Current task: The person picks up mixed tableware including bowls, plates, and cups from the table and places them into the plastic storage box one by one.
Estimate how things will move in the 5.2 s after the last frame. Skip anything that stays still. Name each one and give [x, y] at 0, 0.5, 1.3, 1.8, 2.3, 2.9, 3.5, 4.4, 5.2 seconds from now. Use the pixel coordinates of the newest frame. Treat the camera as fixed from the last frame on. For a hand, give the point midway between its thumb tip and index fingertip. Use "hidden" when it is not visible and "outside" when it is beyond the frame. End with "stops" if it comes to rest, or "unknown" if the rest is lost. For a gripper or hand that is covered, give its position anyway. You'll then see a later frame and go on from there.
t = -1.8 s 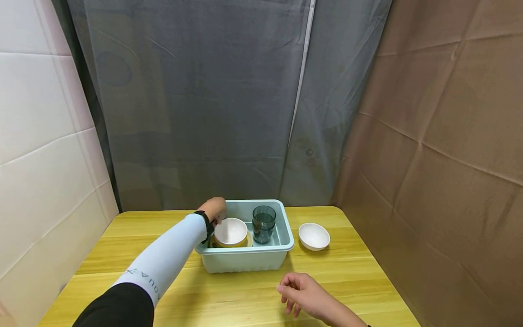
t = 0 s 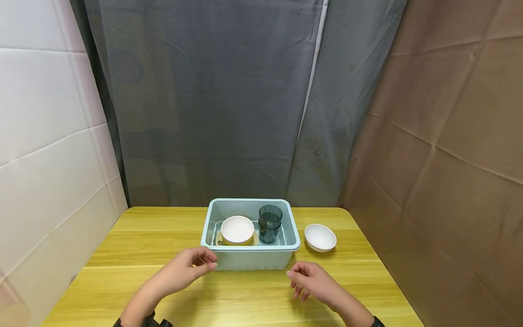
small white bowl: [320, 238] [320, 238] [320, 238] [319, 238] [320, 240] [324, 252] [311, 271] [265, 285] [245, 285]
left hand: [223, 264] [222, 277] [227, 284] [226, 284] [224, 284] [224, 283] [229, 284] [240, 285] [242, 277]
right hand: [294, 277] [298, 276] [338, 233] [336, 234] [337, 234] [340, 244] [325, 260] [282, 274] [265, 276]

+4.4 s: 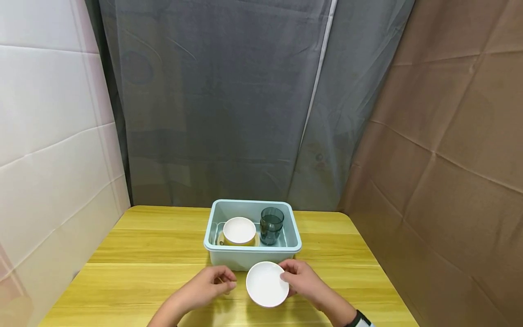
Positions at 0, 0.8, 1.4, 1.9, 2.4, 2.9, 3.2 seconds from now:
small white bowl: [267, 284] [248, 284] [250, 285] [246, 289] [235, 271] [241, 222] hidden
left hand: [242, 284] [243, 277] [242, 277] [237, 281] [230, 258] [236, 213] unknown
right hand: [283, 275] [266, 277] [267, 277] [267, 280] [286, 286] [295, 288] unknown

